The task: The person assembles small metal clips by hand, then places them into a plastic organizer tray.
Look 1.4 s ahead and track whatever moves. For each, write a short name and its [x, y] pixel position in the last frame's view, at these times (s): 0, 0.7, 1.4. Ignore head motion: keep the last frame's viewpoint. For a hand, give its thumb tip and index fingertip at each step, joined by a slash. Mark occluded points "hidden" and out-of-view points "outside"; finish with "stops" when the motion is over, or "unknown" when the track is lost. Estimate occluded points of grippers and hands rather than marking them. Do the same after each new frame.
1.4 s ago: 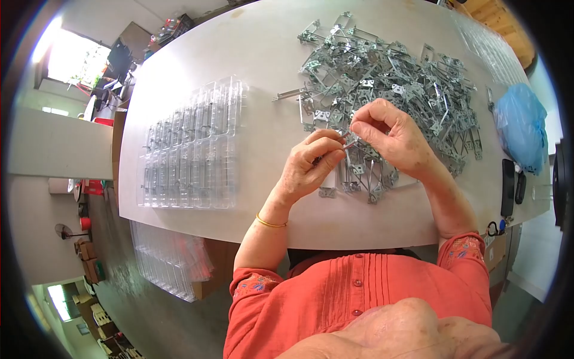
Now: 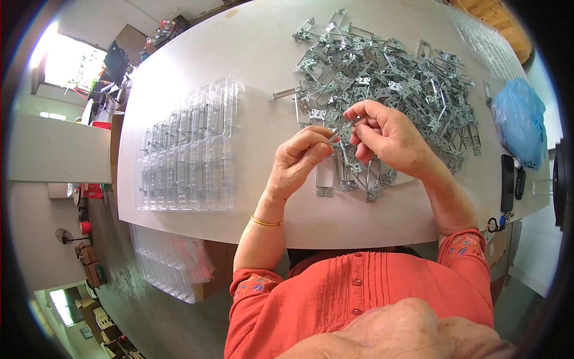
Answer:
small metal clip bracket: [342, 134] [351, 143] [326, 126]
left hand: [326, 147]/[331, 150] [336, 158]/[337, 164] [312, 136]/[325, 138]
right hand: [359, 124]/[348, 122] [354, 116]/[355, 123] [358, 109]/[357, 115]

